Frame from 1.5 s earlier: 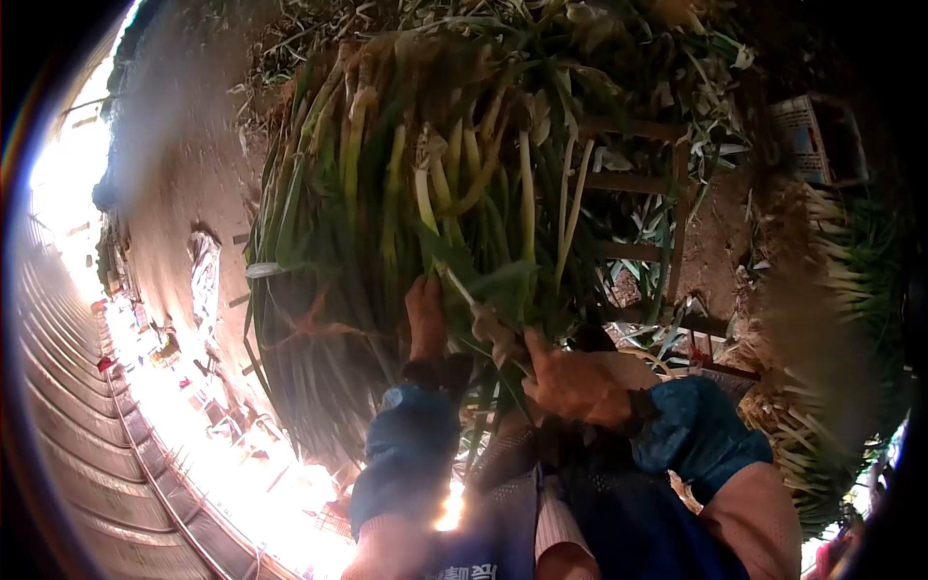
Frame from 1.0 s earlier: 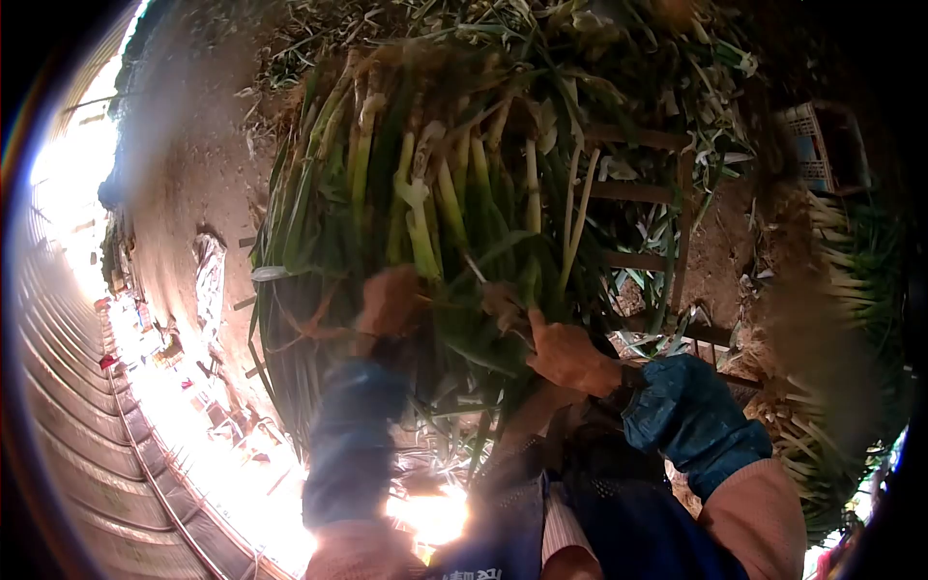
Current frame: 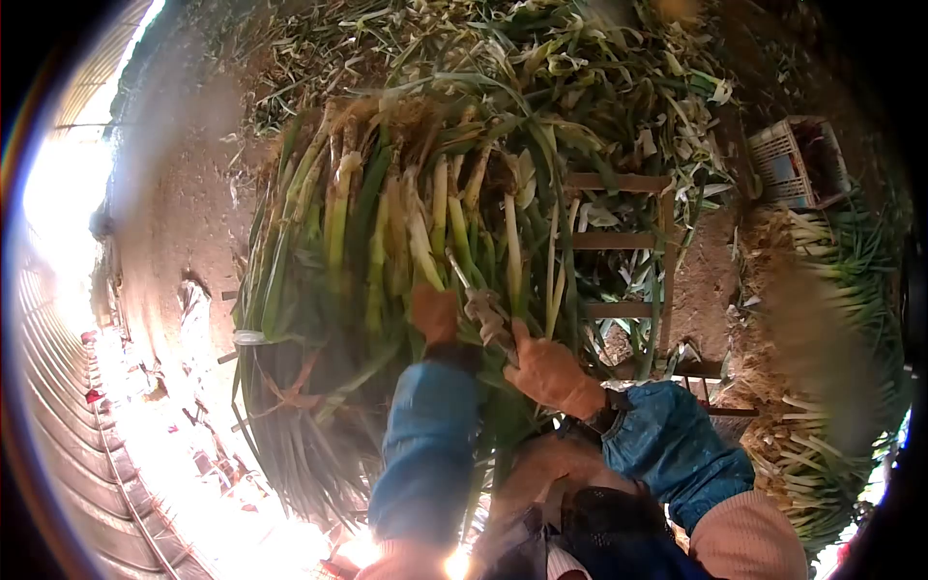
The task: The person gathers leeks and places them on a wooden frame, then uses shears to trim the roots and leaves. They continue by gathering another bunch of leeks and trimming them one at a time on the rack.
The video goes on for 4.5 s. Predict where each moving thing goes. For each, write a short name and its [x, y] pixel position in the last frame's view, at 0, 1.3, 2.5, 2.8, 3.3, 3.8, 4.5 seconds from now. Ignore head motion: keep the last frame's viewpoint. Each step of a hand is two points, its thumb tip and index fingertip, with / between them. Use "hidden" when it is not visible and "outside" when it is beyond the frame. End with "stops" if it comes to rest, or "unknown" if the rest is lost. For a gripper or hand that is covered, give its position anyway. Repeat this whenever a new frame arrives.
handheld trimming tool with metal tip: [489, 319] [460, 348] [479, 325] [480, 349] [477, 253] [475, 211] [510, 313]
leek with long white stalk: [431, 275] [421, 330] [425, 305] [427, 296] [428, 284] [428, 278] [463, 296]
left hand: [448, 289]/[436, 292] [457, 366]/[454, 357] [428, 331]/[417, 322] [425, 332]/[414, 329] [432, 333]/[418, 325] [424, 333]/[411, 321] [376, 302]/[370, 293]
right hand: [509, 367]/[520, 327] [488, 387]/[493, 339] [499, 381]/[514, 332] [508, 387]/[519, 339] [500, 297]/[510, 259] [486, 245]/[506, 203] [526, 358]/[539, 318]

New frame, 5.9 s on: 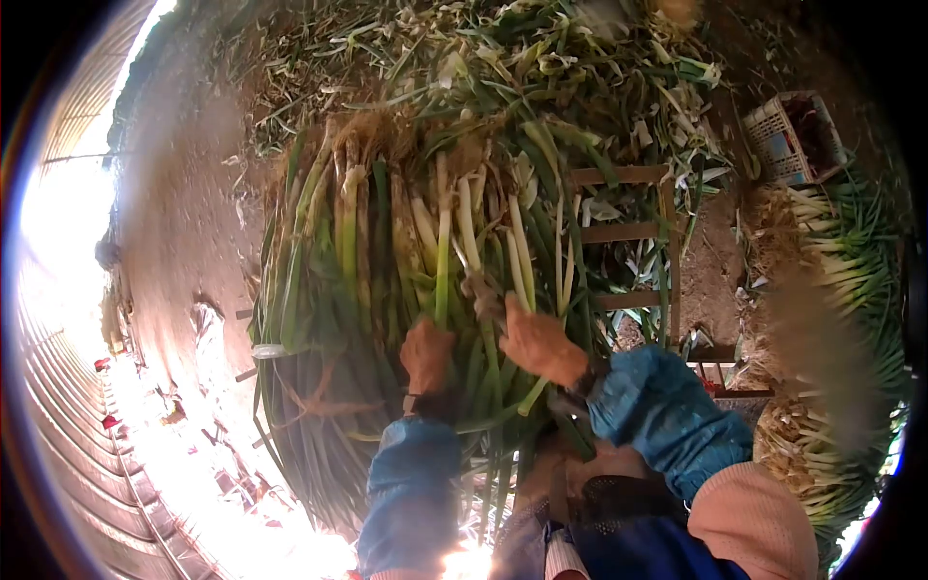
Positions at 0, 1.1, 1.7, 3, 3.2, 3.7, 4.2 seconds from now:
handheld trimming tool with metal tip: [484, 297] [563, 278] [484, 378] [501, 377] [498, 360] [499, 345] [469, 311]
slender leek: [441, 297] [513, 328] stops
thick leek: hidden [437, 337] [426, 326] [445, 321] [450, 322] [464, 359] [453, 354]
left hand: [450, 338]/[433, 331] [538, 382]/[524, 374] [442, 355]/[431, 351] [472, 339]/[454, 340] [471, 339]/[459, 337] [489, 390]/[484, 378] [480, 389]/[476, 381]
right hand: [509, 337]/[517, 298] [576, 319]/[579, 285] [513, 425]/[516, 377] [528, 415]/[533, 373] [527, 397]/[529, 354] [531, 382]/[530, 334] [501, 343]/[499, 299]

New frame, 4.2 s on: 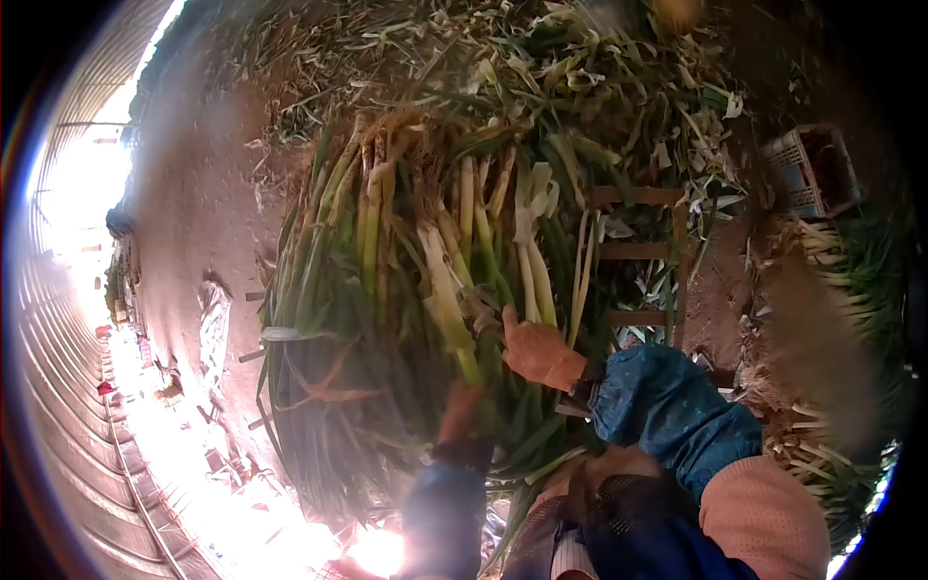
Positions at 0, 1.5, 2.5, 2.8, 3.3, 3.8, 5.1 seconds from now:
handheld trimming tool with metal tip: [483, 313] [556, 298] [529, 342] [493, 303] [548, 335] [529, 282] [504, 359]
thick leek: [464, 352] [520, 315] [520, 315] hidden hidden hidden hidden
thick leek with pale green stalk: hidden [480, 304] [505, 364] [506, 368] [513, 356] [527, 345] [538, 312]
left hand: [485, 390]/[482, 382] [500, 325]/[493, 316] [519, 403]/[516, 386] [523, 414]/[523, 396] [531, 416]/[528, 394] [541, 401]/[538, 385] [448, 316]/[457, 316]
right hand: [511, 346]/[513, 304] [581, 333]/[586, 300] [558, 375]/[559, 341] [520, 335]/[520, 304] [568, 380]/[575, 334] [547, 321]/[554, 285] [530, 402]/[534, 361]

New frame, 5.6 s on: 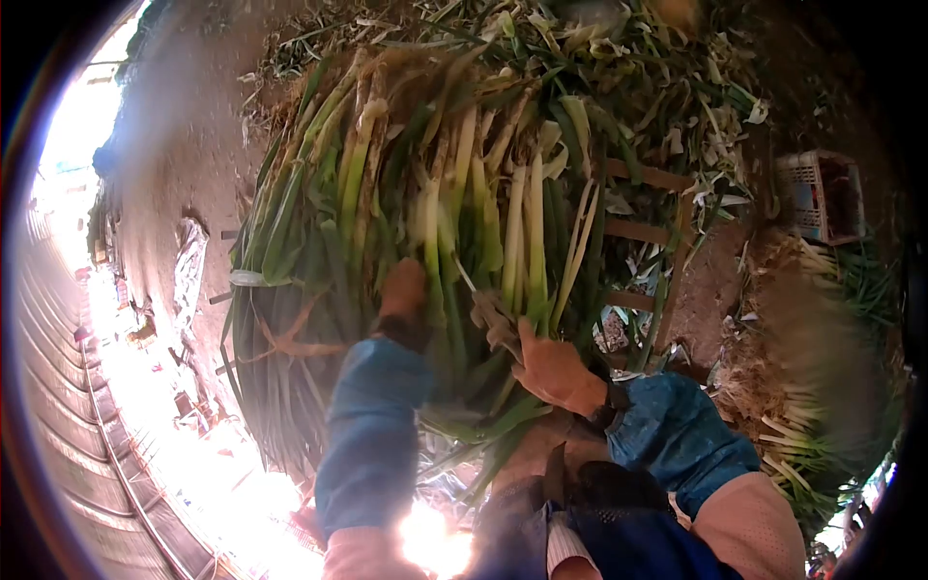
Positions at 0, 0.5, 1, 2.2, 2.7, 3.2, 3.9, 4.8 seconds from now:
handheld trimming tool with metal tip: [494, 320] [502, 303] [534, 288] [461, 293] [480, 302] [516, 267] [511, 303] [514, 330]
leek with short white stalk: [432, 268] [432, 268] hidden [439, 324] [451, 305] [531, 284] [542, 291] [542, 291]
left hand: [426, 281]/[419, 271] [381, 191]/[378, 196] [384, 100]/[390, 109] [457, 351]/[461, 350] [470, 330]/[476, 327] [514, 329]/[504, 321] [311, 266]/[312, 261] [465, 285]/[452, 276]
right hand: [517, 368]/[527, 324] [528, 352]/[537, 306] [539, 327]/[553, 283] [485, 335]/[496, 294] [507, 346]/[515, 302] [540, 303]/[551, 264] [525, 353]/[539, 308] [535, 377]/[547, 334]

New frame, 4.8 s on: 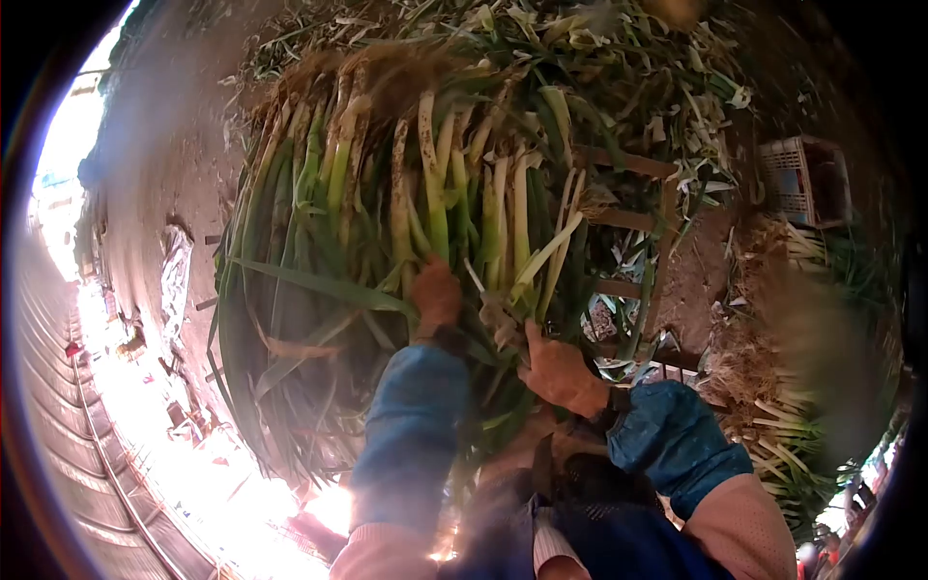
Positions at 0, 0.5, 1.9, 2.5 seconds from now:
handheld trimming tool with metal tip: [500, 320] [489, 326] [498, 317] [474, 267]
long leafy leek: [438, 232] [432, 274] [423, 251] [446, 322]
left hand: [449, 278]/[436, 269] [439, 307]/[449, 304] [425, 264]/[407, 258] [457, 364]/[443, 346]
right hand: [523, 367]/[534, 323] [515, 373]/[524, 327] [524, 365]/[532, 325] [500, 299]/[501, 275]

